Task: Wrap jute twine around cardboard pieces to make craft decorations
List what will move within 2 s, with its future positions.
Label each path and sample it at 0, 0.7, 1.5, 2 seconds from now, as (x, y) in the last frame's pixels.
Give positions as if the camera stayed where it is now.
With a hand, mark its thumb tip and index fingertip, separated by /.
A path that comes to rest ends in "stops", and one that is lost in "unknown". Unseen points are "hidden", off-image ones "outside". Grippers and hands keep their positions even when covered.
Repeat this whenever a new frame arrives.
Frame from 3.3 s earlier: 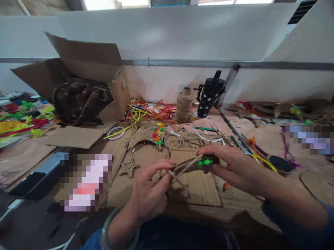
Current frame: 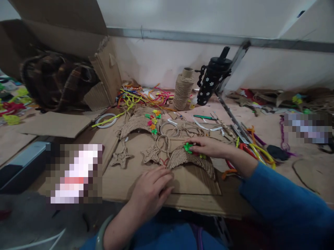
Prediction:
left hand: (170, 185)/(172, 179) (172, 191)/(177, 181) (172, 193)/(179, 184) (170, 189)/(176, 176)
right hand: (187, 149)/(183, 149) (178, 149)/(170, 147) (187, 149)/(178, 142) (205, 172)/(196, 155)

